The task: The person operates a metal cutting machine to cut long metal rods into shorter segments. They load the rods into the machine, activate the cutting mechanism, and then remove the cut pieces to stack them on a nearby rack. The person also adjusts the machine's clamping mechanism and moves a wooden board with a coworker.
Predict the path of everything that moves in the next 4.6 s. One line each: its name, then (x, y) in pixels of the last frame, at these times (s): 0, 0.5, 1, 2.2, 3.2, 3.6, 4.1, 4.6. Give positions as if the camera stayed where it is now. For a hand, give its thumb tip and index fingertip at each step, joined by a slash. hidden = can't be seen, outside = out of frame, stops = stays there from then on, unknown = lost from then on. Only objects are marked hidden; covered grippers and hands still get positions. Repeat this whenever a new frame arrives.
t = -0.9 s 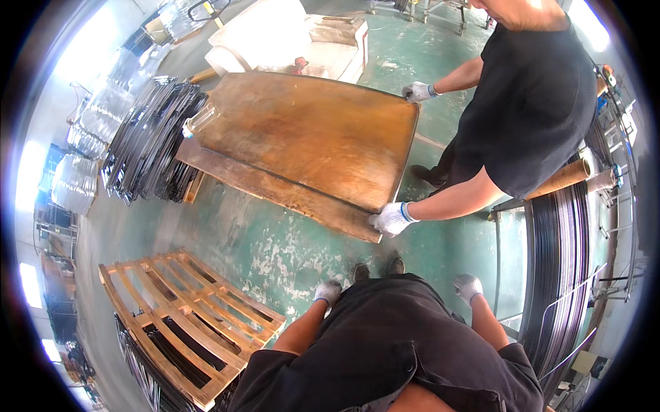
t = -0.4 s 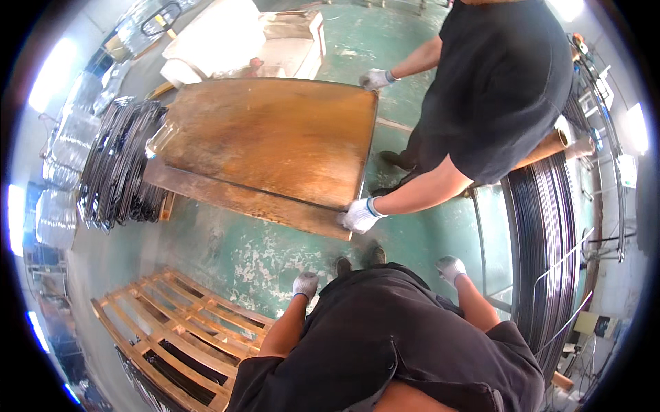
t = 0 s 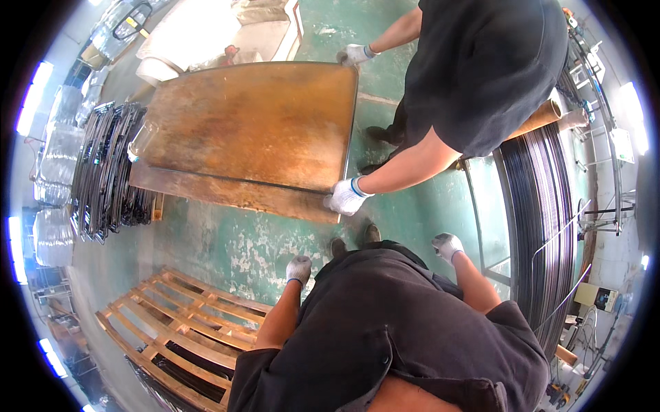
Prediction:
left hand: (307, 259)/(309, 261) (311, 257)/(312, 261) (313, 260)/(314, 262) (316, 262)/(315, 264) (321, 263)/(322, 263) stops

